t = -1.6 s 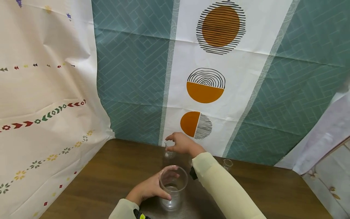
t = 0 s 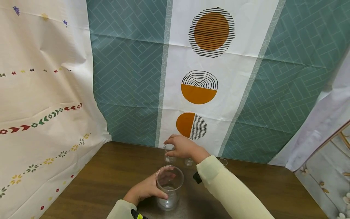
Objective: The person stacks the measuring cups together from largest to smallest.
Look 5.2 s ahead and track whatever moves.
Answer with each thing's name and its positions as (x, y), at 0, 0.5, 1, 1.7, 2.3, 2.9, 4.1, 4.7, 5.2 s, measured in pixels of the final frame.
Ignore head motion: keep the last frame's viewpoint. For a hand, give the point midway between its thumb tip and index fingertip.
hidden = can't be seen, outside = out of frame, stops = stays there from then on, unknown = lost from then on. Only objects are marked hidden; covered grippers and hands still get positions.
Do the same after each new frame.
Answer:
medium clear measuring cup: (170, 153) (169, 154) (170, 154) (169, 158) (168, 164) (168, 172) (167, 181) stops
right hand: (163, 150) (162, 151) (163, 152) (161, 156) (161, 162) (161, 168) (160, 178) (160, 182) (160, 182)

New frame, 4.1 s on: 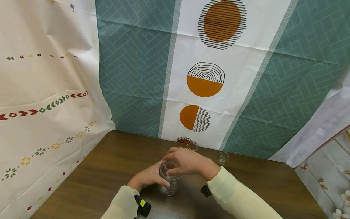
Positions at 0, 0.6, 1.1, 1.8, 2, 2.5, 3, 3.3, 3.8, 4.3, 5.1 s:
right hand: (163, 168) (163, 172) (164, 172) stops

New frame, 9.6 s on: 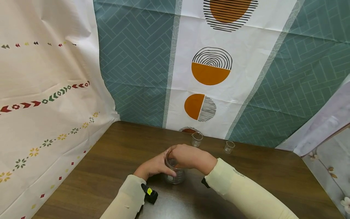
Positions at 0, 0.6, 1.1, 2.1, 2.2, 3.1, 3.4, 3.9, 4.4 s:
right hand: (170, 165) (170, 166) (171, 167) (171, 166) (171, 166) (172, 162) (172, 160) (175, 156) (176, 149)

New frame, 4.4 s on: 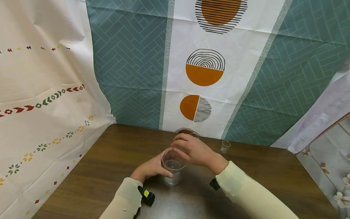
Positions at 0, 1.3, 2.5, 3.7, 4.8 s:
right hand: (171, 150) (182, 137) (184, 134) (187, 135) (188, 135)

